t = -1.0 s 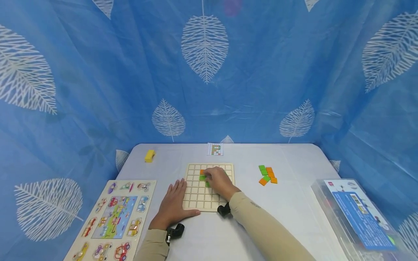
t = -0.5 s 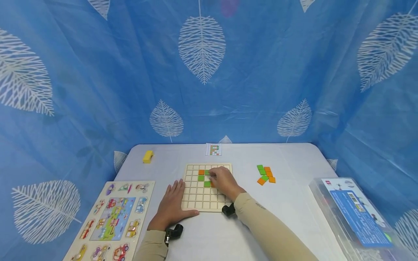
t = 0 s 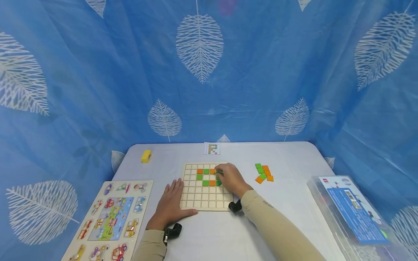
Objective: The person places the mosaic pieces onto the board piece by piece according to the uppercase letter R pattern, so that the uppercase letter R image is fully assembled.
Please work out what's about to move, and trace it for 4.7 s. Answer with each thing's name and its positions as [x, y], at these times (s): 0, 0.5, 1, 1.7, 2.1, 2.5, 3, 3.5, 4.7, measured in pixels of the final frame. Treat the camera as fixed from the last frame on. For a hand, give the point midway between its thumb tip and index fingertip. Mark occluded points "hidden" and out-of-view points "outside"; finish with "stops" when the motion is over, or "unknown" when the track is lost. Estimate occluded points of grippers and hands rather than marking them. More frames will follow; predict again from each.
orange square mosaic tile: [259, 180] [259, 180] [259, 180] [259, 180] [259, 180] [259, 180] [259, 180] [258, 182] [245, 179]
right hand: [217, 172] [230, 172] [247, 171] [256, 171] [258, 172] [258, 175] [261, 181] [260, 182] [246, 179]

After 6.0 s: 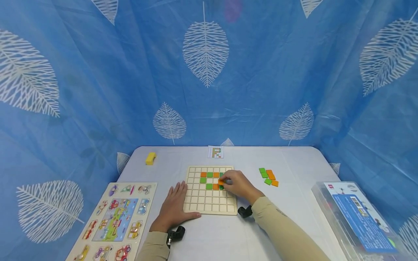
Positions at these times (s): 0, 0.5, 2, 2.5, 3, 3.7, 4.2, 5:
orange square mosaic tile: [221, 183] [214, 185] [201, 187] stops
right hand: [222, 183] [215, 185] [203, 188] [203, 187] [204, 186] [215, 180] [231, 175] [242, 172]

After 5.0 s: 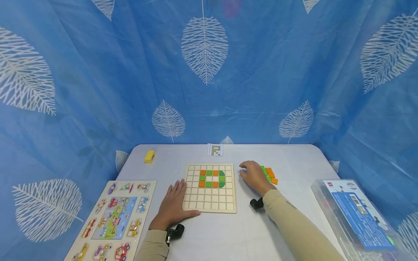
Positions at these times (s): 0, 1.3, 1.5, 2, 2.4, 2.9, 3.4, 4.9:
green square mosaic tile: [263, 167] hidden hidden [262, 166] [262, 167] [258, 168] [243, 172] [208, 187]
right hand: [241, 170] [259, 163] [260, 164] [260, 165] [262, 167] [258, 167] [242, 171] [207, 188]

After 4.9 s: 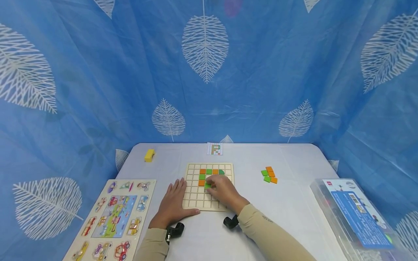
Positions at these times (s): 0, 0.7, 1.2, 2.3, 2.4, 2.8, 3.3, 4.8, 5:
right hand: [207, 187] [201, 189] [200, 189] [204, 188] [206, 188] [223, 180] [247, 172] [276, 176] [276, 178]

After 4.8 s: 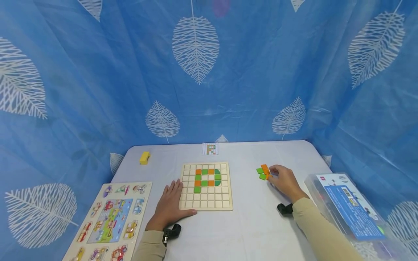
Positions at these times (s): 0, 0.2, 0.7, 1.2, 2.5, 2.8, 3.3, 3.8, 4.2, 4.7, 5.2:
orange square mosaic tile: [268, 177] [268, 177] [269, 177] [266, 177] [229, 181] [219, 186] [205, 192] [197, 195] stops
right hand: [271, 174] [271, 175] [271, 177] [268, 177] [229, 182] [219, 186] [205, 193] [197, 195] stops

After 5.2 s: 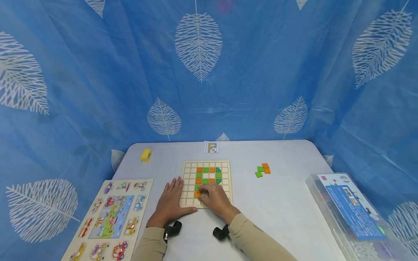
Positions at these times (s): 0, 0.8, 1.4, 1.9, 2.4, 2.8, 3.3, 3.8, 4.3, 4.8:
green square mosaic tile: [259, 175] [259, 175] [259, 175] [259, 175] [259, 175] [261, 173] [259, 173] [259, 174] [256, 175] [243, 178]
right hand: [199, 194] [214, 184] [237, 174] [248, 172] [257, 170] [260, 171] [261, 172] [261, 174] [258, 174] [245, 178]

